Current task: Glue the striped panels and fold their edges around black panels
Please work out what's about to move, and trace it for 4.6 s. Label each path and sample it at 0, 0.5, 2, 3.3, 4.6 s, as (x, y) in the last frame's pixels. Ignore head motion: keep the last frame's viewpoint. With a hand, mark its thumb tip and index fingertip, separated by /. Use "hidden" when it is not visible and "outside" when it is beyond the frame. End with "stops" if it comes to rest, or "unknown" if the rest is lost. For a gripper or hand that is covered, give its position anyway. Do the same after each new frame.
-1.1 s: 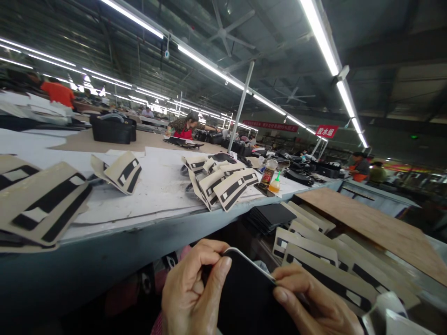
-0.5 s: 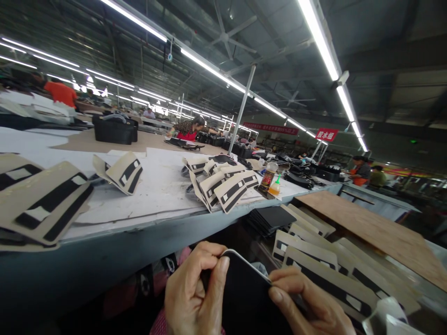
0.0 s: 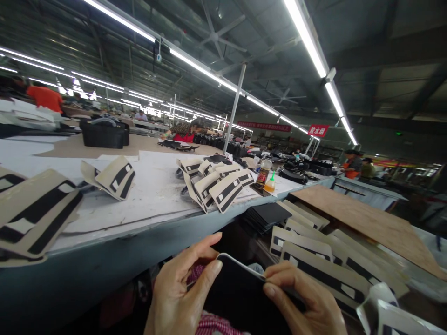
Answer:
black panel with beige backing: (239, 298) (242, 292) (238, 302) (256, 313) (267, 322)
left hand: (218, 257)/(220, 240) (217, 260)/(224, 257) (229, 266)/(237, 266) unknown
right hand: (265, 279)/(268, 296) (260, 271)/(266, 287) (239, 279)/(233, 270) (269, 279)/(278, 285) (283, 286)/(294, 295)

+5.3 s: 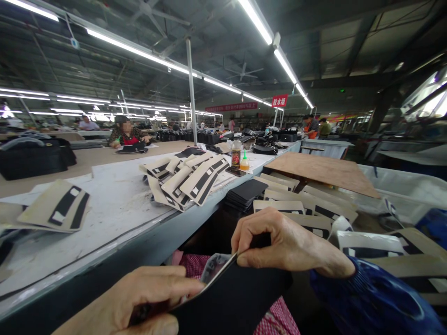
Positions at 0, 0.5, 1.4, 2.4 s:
black panel with beige backing: (234, 300) (227, 294) (224, 291) (254, 292)
right hand: (232, 266)/(245, 265) (234, 253)/(246, 257) (235, 253)/(251, 254) (230, 270)/(241, 260)

